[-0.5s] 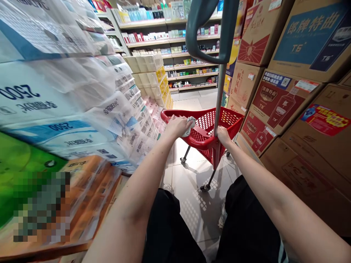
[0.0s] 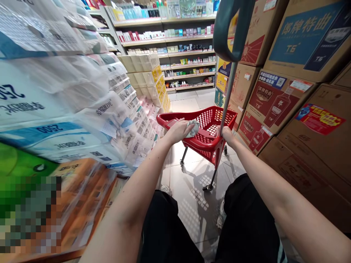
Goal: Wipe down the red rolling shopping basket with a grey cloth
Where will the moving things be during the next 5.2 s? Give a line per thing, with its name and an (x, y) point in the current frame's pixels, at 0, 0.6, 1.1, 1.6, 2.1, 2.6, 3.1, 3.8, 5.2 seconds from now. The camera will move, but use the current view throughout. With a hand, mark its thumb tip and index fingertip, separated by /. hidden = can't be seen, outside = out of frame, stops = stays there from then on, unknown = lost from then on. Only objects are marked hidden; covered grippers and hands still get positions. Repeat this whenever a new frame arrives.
grey cloth: (192, 129) (176, 120) (182, 125) (181, 127) (168, 129) (183, 138) (177, 142) (184, 145) (184, 148)
left hand: (194, 125)/(194, 129) (177, 115)/(177, 119) (182, 119)/(179, 123) (178, 123)/(182, 126) (172, 130)/(173, 124) (193, 123)/(186, 132) (177, 133)/(179, 137) (180, 138)/(180, 145) (179, 136)/(187, 140)
right hand: (217, 125)/(216, 136) (219, 125)/(220, 136) (239, 119)/(232, 130) (207, 131)/(212, 139) (210, 134)/(216, 141) (219, 132)/(226, 138) (221, 131)/(229, 137) (225, 125)/(229, 132) (217, 123)/(218, 126)

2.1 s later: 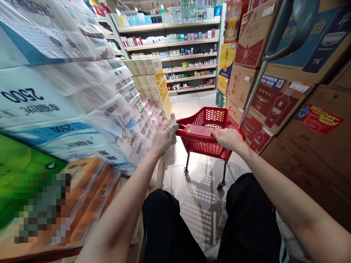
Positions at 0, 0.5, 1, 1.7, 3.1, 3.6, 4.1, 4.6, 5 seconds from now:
grey cloth: (172, 129) (185, 138) (180, 141) (187, 144) (187, 146) (190, 149) (190, 146) (201, 151) (218, 147)
left hand: (176, 129)/(176, 124) (195, 123)/(189, 131) (180, 133)/(182, 136) (183, 137)/(183, 144) (182, 136)/(189, 139) (185, 143)/(190, 138) (185, 138)/(191, 137) (205, 157)/(196, 141) (218, 149)/(212, 144)
right hand: (211, 133)/(218, 140) (220, 132)/(227, 138) (223, 130)/(230, 137) (226, 125)/(230, 132) (218, 123)/(219, 126) (220, 123)/(222, 127) (223, 122)/(225, 127) (225, 122)/(227, 127) (226, 121)/(227, 125)

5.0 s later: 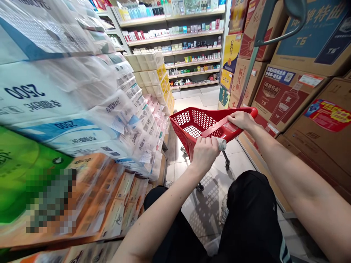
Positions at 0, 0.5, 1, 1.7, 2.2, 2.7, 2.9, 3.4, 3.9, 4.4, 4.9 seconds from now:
red rolling shopping basket: (206, 129) (206, 129) (206, 128) (205, 127) (206, 126) (206, 126) (206, 126) (206, 126) (208, 124) (209, 121) (211, 118)
grey cloth: (219, 144) (224, 136) (206, 146) (195, 140) (209, 143) (215, 144) (218, 141) (224, 130) (217, 134) (218, 131) (220, 128)
left hand: (219, 146)/(214, 142) (219, 136)/(217, 134) (203, 150)/(206, 140) (199, 145)/(197, 132) (215, 142)/(208, 140) (224, 125)/(216, 132) (230, 130)/(217, 135) (229, 140)/(223, 123) (222, 133)/(215, 132) (220, 121)/(214, 129) (219, 117)/(214, 126)
right hand: (229, 117)/(230, 122) (226, 117)/(228, 122) (227, 117)/(227, 122) (227, 115)/(228, 120) (228, 114)/(228, 118) (227, 115)/(228, 119) (227, 115)/(228, 119) (226, 114)/(227, 119) (225, 114)/(226, 118) (224, 112)/(225, 117) (225, 109)/(225, 115)

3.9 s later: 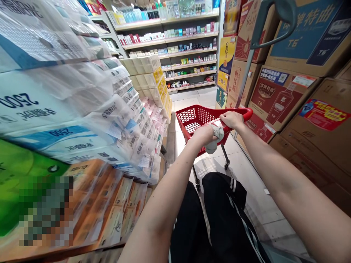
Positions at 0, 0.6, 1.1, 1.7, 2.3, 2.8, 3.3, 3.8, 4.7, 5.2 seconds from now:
grey cloth: (215, 137) (216, 134) (217, 130) (216, 132) (225, 132) (225, 130) (237, 125) (236, 124) (217, 140) (214, 150)
left hand: (220, 136)/(213, 135) (217, 124)/(212, 132) (217, 120)/(211, 129) (216, 124)/(213, 129) (226, 128)/(218, 119) (228, 125)/(218, 119) (240, 115)/(230, 117) (235, 126)/(233, 116) (217, 132)/(211, 138) (213, 144)/(212, 147)
right hand: (222, 116)/(223, 120) (221, 114)/(222, 119) (222, 111)/(222, 117) (230, 108)/(229, 116) (232, 110)/(233, 118) unknown

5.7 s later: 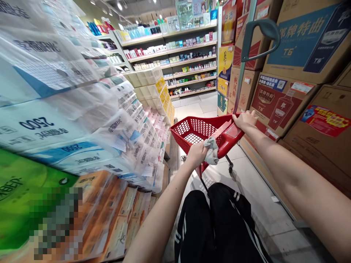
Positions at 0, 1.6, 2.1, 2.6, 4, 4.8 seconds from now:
grey cloth: (211, 151) (229, 125) (217, 146) (221, 158) (231, 161) (220, 160)
left hand: (209, 144)/(210, 148) (233, 125)/(231, 123) (219, 145)/(216, 145) (220, 162)/(221, 151) (247, 161)/(234, 158) (227, 160)/(221, 153)

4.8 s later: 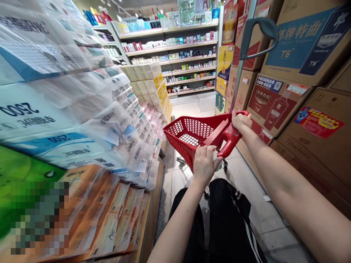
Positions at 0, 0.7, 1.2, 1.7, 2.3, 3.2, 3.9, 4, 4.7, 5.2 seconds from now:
grey cloth: (214, 156) (224, 162) (220, 162) (214, 160) (208, 158) (203, 145) (195, 145) (191, 143) (204, 152) (195, 147)
right hand: (234, 109)/(236, 120) (239, 111)/(239, 120) (234, 112)/(238, 121) (226, 119)/(230, 123) (228, 120)/(230, 123) (228, 118)/(230, 123) (230, 118)/(231, 123) (231, 118)/(231, 123) stops

